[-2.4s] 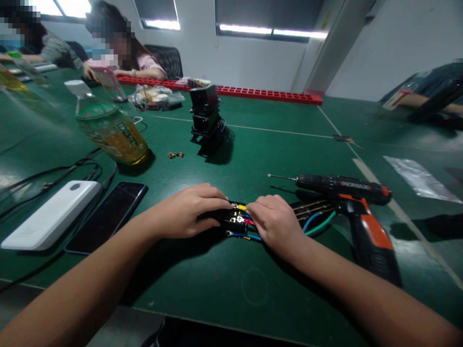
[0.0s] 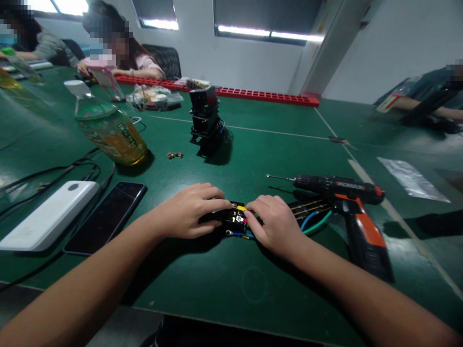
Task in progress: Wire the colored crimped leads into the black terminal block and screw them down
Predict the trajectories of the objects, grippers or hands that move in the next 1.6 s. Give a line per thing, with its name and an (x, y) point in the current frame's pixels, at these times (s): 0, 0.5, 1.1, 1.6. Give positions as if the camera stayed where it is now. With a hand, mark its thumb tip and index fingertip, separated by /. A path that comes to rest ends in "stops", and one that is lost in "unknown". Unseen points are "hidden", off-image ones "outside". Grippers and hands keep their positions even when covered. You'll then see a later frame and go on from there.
right hand: (247, 212)/(248, 215) (247, 216)/(248, 213) (280, 224)/(271, 211) (341, 211)/(337, 209)

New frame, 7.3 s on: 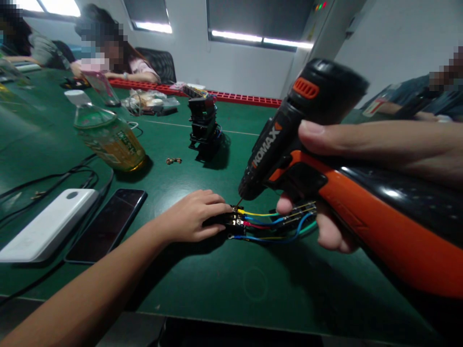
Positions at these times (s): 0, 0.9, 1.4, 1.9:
black and orange cordless drill: (318, 154) (299, 159) (298, 157) (297, 156)
right hand: (311, 136)/(293, 199) (287, 142)/(258, 161) unknown

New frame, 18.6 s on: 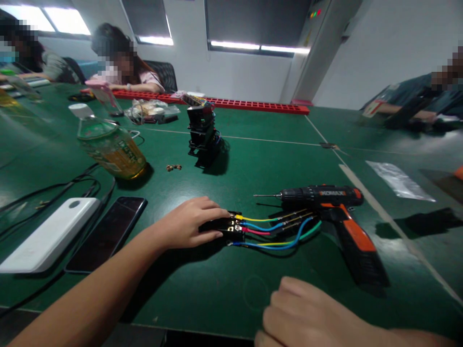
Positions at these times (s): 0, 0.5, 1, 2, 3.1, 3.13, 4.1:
green-yellow lead with ring terminal: (301, 239) (301, 239) (301, 239) (298, 247) (299, 253) (300, 253) (301, 241)
right hand: (256, 329)/(268, 331) (255, 278)/(242, 256) (257, 271)/(243, 249) (258, 260)/(252, 266) (264, 266)/(259, 276) (265, 266)/(259, 276) (264, 256)/(258, 260)

